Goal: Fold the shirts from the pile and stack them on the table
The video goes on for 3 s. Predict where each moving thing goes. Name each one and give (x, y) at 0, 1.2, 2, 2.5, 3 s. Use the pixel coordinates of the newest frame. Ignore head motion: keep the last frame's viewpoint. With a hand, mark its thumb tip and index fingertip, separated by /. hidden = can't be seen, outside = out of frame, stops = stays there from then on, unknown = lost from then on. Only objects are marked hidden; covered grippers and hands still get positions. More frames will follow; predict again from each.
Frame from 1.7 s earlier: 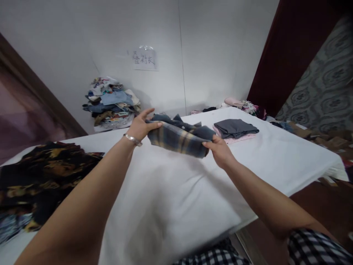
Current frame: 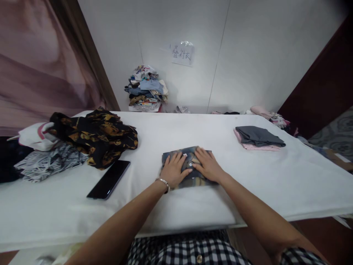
blue and tan plaid shirt: (189, 166) (197, 165) (247, 124) (257, 131) (262, 132)
left hand: (190, 168)/(186, 155) (187, 177)/(196, 166) unknown
right hand: (194, 164)/(193, 151) (211, 182)/(202, 181) (256, 128)/(257, 125) (263, 133)/(262, 134) (254, 140)/(257, 139)

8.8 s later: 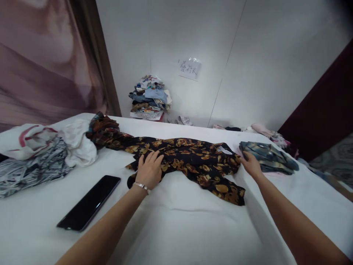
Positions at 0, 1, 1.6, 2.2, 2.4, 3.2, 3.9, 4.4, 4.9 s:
black shirt with gold flowers: (185, 158) (190, 196) (188, 185) (179, 187) (175, 188) (178, 176) (173, 185) (173, 197) (173, 196)
left hand: (159, 167)/(164, 158) (129, 227)/(132, 219) (137, 220)/(136, 225) (148, 173)/(145, 173) (141, 161)/(140, 163) (145, 206)/(150, 192) (107, 233)/(114, 225) (118, 240)/(119, 219) (105, 229)/(106, 222)
right hand: (238, 160)/(238, 157) (294, 236)/(289, 234) (277, 204)/(272, 197) (195, 150)/(195, 146) (194, 145)/(193, 143) (215, 197)/(210, 181) (263, 236)/(254, 222) (258, 252)/(246, 228) (248, 221)/(242, 208)

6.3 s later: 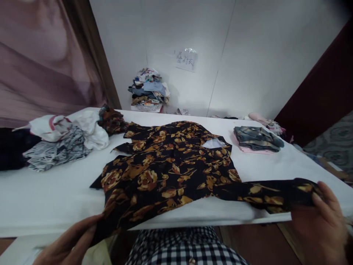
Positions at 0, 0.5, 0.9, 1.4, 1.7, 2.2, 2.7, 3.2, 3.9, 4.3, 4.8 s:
black shirt with gold flowers: (168, 166) (167, 164) (169, 148) (172, 145) (171, 145) (186, 156) (188, 157) (183, 157) (179, 157) (178, 156) (177, 156)
right hand: (311, 192)/(322, 181) (297, 167)/(311, 155) (222, 107)/(228, 100) (227, 154)/(228, 148) (233, 153)/(231, 153) (255, 163)/(254, 161) (251, 161)/(253, 159) (250, 159)/(251, 157) (249, 159)/(250, 158) (249, 154)/(247, 150) (221, 131)/(223, 133)

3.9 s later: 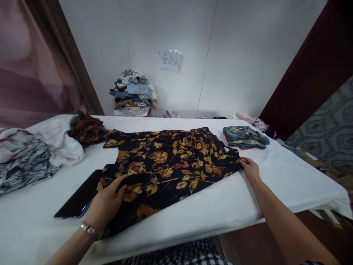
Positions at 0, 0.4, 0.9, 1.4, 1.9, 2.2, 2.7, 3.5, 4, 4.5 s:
left hand: (125, 185)/(127, 175) (133, 180)/(133, 171) (149, 198)/(156, 181) (151, 198)/(157, 181) (150, 186)/(149, 172) (151, 179)/(163, 166) (151, 185)/(154, 187) (130, 202)/(139, 201) (125, 225)/(130, 210) (121, 211)/(132, 206)
right hand: (240, 160)/(240, 158) (239, 155)/(237, 151) (211, 132)/(213, 135) (209, 116)/(207, 119) (190, 194)/(185, 190) (224, 174)/(215, 168) (230, 171)/(223, 165) (229, 172)/(224, 166) (229, 172)/(224, 166) (237, 171)/(228, 166)

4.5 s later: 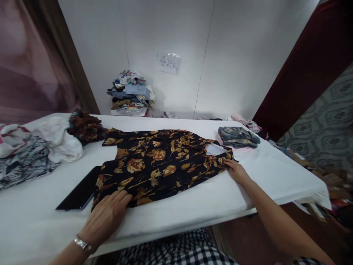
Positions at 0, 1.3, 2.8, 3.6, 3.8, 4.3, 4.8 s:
black shirt with gold flowers: (161, 162) (168, 171) (164, 176) stops
left hand: (121, 204)/(132, 199) (137, 196)/(138, 179) (133, 142)/(133, 142) (129, 143)/(129, 146) (129, 142)/(129, 145) (131, 143)/(129, 146) (134, 143)/(131, 146)
right hand: (230, 168)/(223, 163) (172, 133)/(169, 134) unknown

